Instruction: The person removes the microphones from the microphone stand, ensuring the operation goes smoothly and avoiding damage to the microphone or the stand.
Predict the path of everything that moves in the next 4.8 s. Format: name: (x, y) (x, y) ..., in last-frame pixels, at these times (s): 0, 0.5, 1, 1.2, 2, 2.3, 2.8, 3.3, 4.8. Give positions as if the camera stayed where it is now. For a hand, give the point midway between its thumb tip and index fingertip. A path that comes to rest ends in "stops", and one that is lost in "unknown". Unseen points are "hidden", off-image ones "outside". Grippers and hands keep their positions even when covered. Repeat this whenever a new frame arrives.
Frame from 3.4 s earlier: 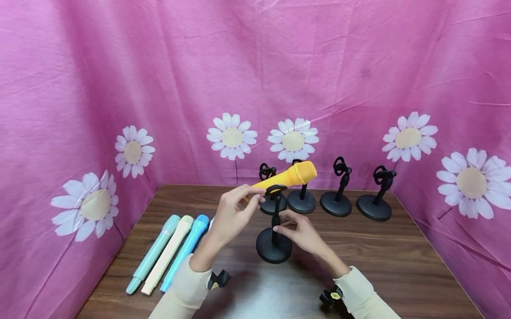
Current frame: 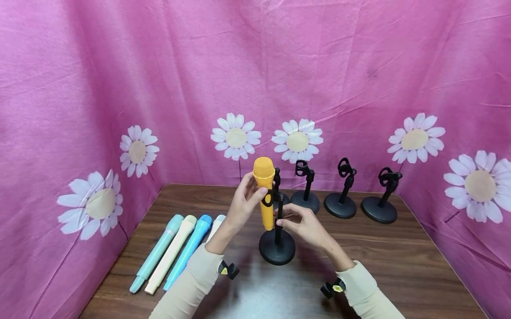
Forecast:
yellow toy microphone: (267, 193) (267, 193) (266, 194) (267, 194) (267, 192) (267, 190) (267, 182) (266, 173) (246, 142)
left hand: (270, 181) (275, 177) (279, 181) (279, 182) (281, 179) (281, 176) (281, 167) (281, 157) (256, 121)

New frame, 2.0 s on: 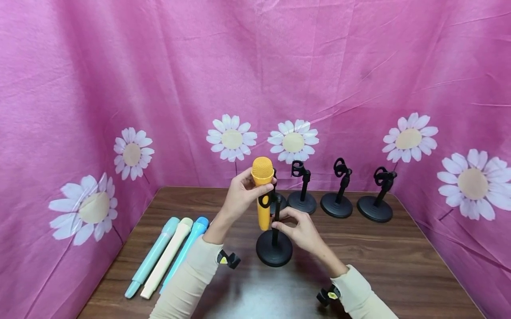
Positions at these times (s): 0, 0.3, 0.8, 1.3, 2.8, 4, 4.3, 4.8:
yellow toy microphone: (263, 193) (263, 191) (263, 183) (262, 174) (240, 144) (221, 178) (221, 191) (223, 208)
left hand: (277, 180) (277, 177) (277, 168) (277, 158) (251, 122) (231, 155) (230, 168) (236, 185)

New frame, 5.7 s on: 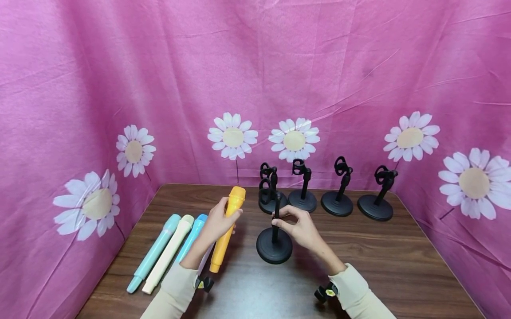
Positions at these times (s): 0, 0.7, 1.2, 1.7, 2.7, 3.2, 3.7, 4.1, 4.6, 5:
yellow toy microphone: (227, 229) (225, 246) (224, 253) stops
left hand: (243, 207) (240, 228) (237, 229) (237, 231) (252, 201) (275, 189) stops

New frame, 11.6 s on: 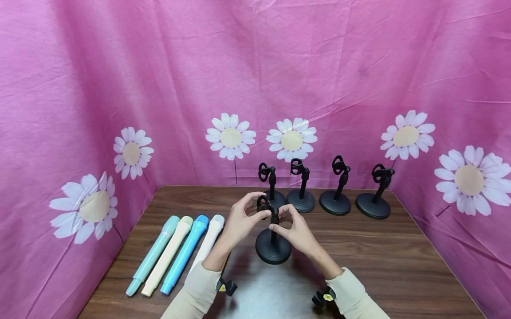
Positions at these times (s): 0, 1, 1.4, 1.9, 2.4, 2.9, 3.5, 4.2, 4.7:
black desktop microphone stand: (274, 232) (275, 232) (274, 232) (274, 232) (274, 232) (274, 232) (268, 229) (249, 201) (242, 188)
left hand: (273, 204) (271, 205) (270, 205) (270, 206) (270, 206) (270, 206) (263, 202) (241, 180) (233, 166)
right hand: (278, 222) (280, 219) (277, 223) (278, 222) (278, 221) (278, 222) (270, 220) (251, 193) (243, 178)

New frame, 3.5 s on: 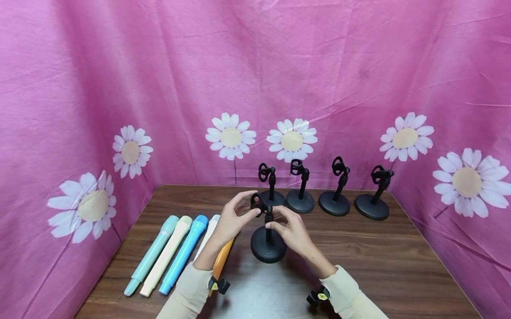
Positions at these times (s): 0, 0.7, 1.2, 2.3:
black desktop microphone stand: (268, 229) (250, 202) (242, 188) (238, 190)
left hand: (263, 202) (241, 180) (234, 166) (230, 167)
right hand: (270, 220) (251, 193) (243, 178) (240, 179)

